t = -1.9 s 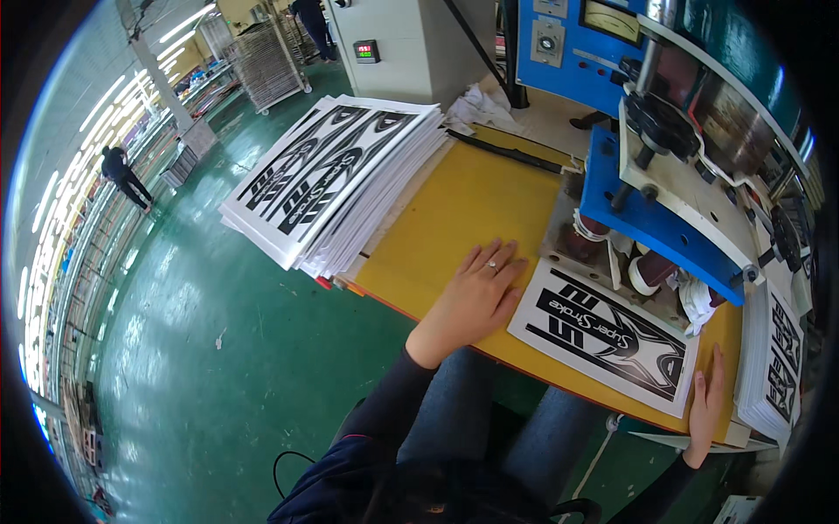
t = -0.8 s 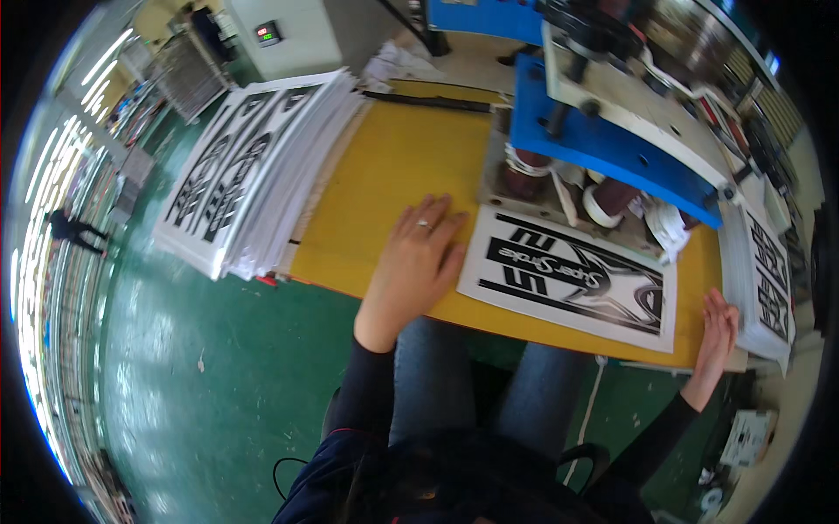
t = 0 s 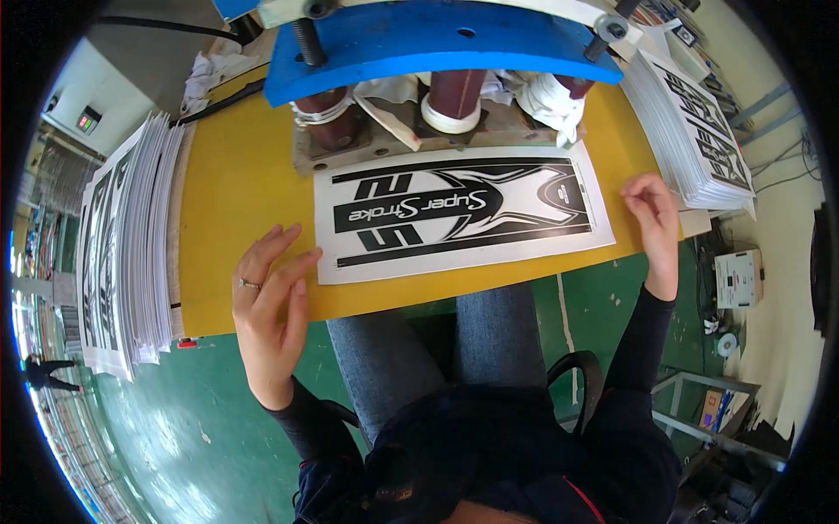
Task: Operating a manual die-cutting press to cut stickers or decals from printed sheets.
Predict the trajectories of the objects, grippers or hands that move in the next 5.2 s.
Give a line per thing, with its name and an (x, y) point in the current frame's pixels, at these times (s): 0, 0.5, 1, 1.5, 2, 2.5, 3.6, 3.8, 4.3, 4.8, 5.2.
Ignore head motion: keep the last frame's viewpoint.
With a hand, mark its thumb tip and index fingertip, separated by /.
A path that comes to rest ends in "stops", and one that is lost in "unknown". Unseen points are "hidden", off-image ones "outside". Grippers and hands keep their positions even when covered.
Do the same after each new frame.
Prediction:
black-and-white printed decal sheet: (459, 207) (449, 164) (443, 161) (451, 166) (451, 167) (444, 163) (453, 162) stops
left hand: (291, 280)/(307, 254) (304, 251)/(316, 207) (311, 233)/(319, 186) unknown
right hand: (627, 202)/(630, 194) (596, 201)/(590, 171) (596, 181)/(588, 152) (598, 182)/(591, 150) (599, 182)/(592, 151) stops

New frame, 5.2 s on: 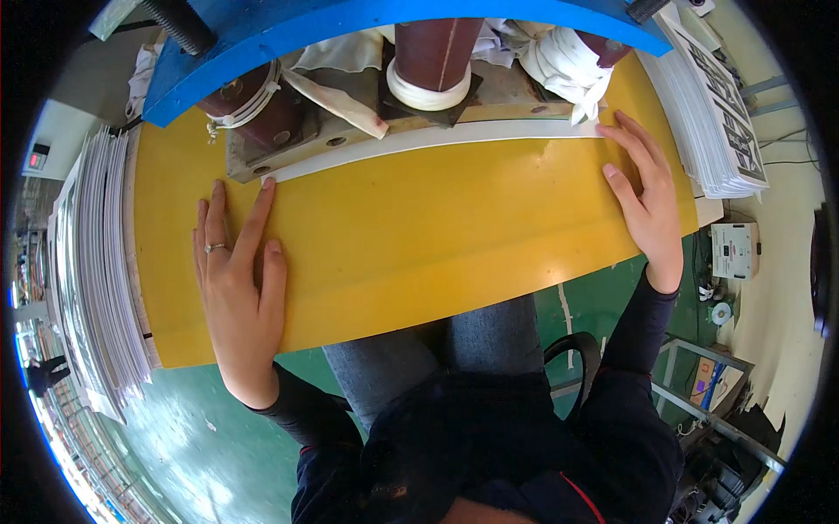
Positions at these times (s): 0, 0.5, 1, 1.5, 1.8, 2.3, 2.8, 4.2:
left hand: (261, 244)/(266, 188) (267, 242)/(272, 186) (261, 242)/(266, 186) (263, 246)/(268, 190) (256, 247)/(255, 205) (250, 246)/(243, 213) (222, 300)/(201, 286) (277, 269)/(276, 259)
right hand: (609, 166)/(604, 129) (614, 166)/(610, 129) (608, 167)/(605, 130) (605, 166)/(618, 111) (607, 161)/(623, 110) (612, 160)/(626, 112) (616, 161)/(627, 115) (609, 156)/(616, 115)

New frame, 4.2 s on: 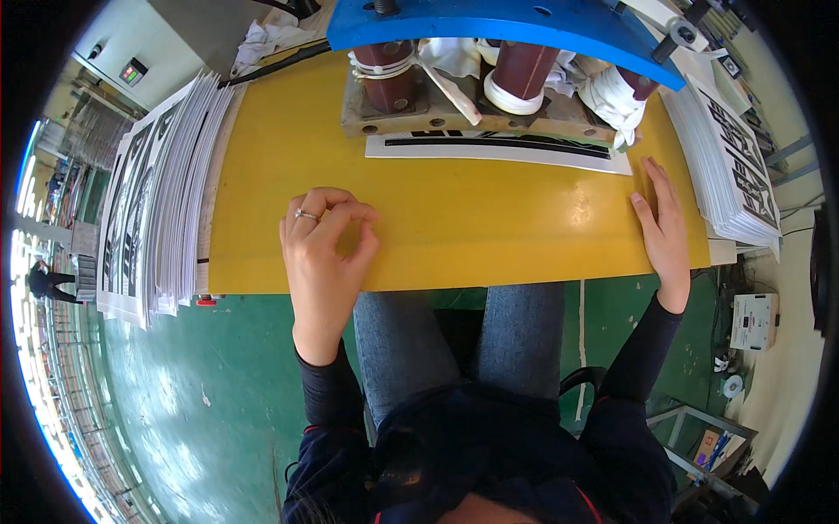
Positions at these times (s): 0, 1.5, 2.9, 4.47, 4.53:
black-and-white printed decal sheet: (501, 147) (61, 178) (147, 176) stops
black-and-white printed decal sheet: (739, 162) (739, 162) (614, 216) (494, 200) (494, 201)
right hand: (637, 194)/(646, 161) (643, 191)/(646, 161) (487, 312)/(509, 229) (641, 196)/(638, 162) (641, 196)/(639, 162)

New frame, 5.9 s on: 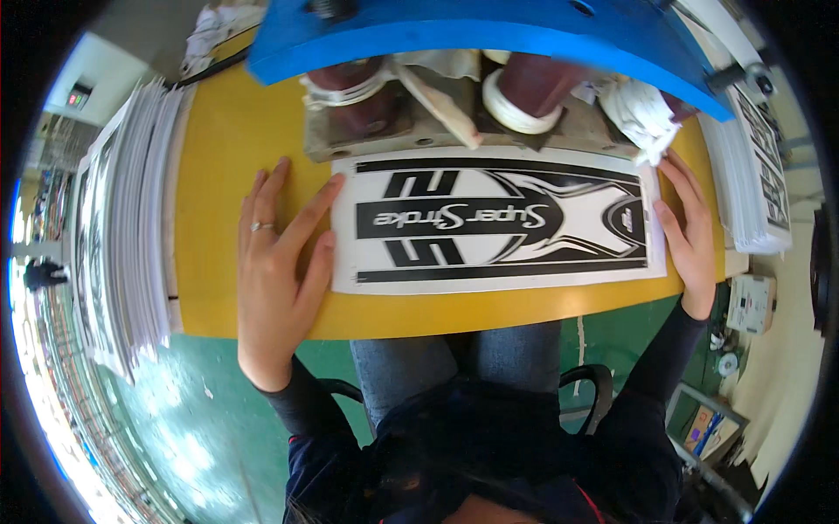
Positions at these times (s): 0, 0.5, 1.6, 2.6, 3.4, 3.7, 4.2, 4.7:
left hand: (319, 233)/(336, 183) (302, 240)/(317, 191) (302, 239)/(318, 190) (304, 235)/(318, 187) (319, 241)/(311, 229) (315, 317)/(302, 327) outside outside
right hand: (659, 202)/(657, 159) (646, 200)/(644, 156) (648, 201)/(645, 156) (638, 200)/(647, 146) (644, 187)/(648, 147) (646, 187)/(650, 149) (650, 185)/(652, 147) (653, 188)/(655, 149)

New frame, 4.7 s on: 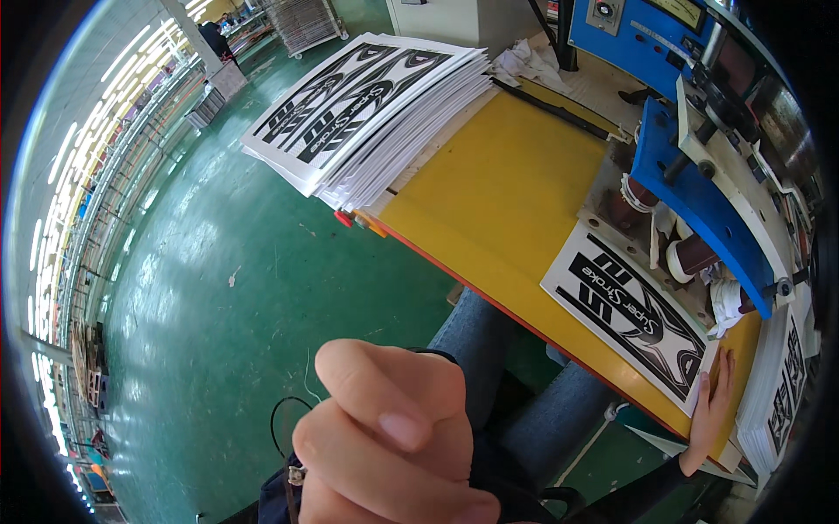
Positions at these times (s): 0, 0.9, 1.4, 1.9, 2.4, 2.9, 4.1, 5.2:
black-and-white printed decal sheet: (632, 312) (632, 312) (632, 312) (632, 312) (637, 311) (645, 287) (635, 286) (653, 287)
left hand: outside/(443, 520) outside/(520, 511) outside/(404, 506) outside/(464, 499) (525, 305)/(537, 284) (548, 258)/(567, 229) unknown
right hand: (709, 375)/(724, 350) (708, 375)/(723, 350) (708, 376)/(723, 351) (708, 379)/(724, 356) (685, 422)/(688, 411) (706, 374)/(712, 355) stops

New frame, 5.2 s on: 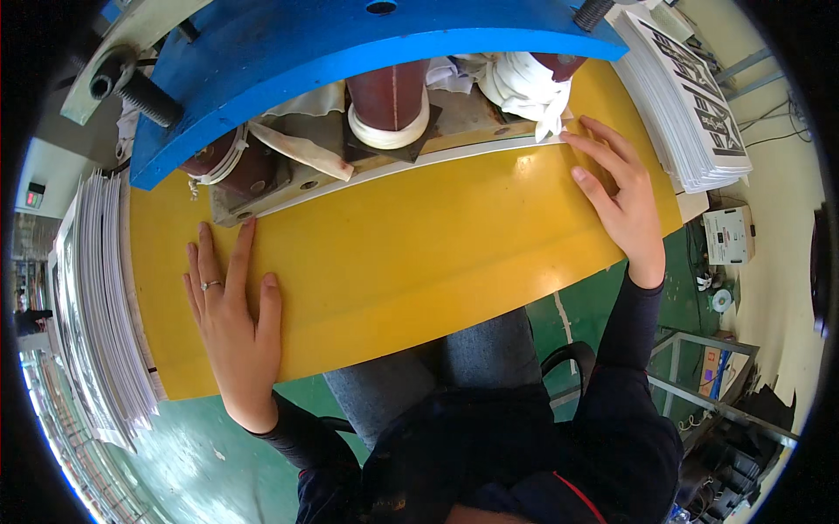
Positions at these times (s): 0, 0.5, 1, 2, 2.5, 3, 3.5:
black-and-white printed decal sheet: (406, 165) (405, 166) (406, 165) (406, 164) (396, 166) (394, 172) (378, 175)
left hand: (262, 277)/(247, 224) (260, 279)/(245, 226) (262, 277)/(246, 224) (261, 276)/(247, 224) (264, 276)/(249, 222) (270, 274)/(255, 222) (279, 266)/(257, 218)

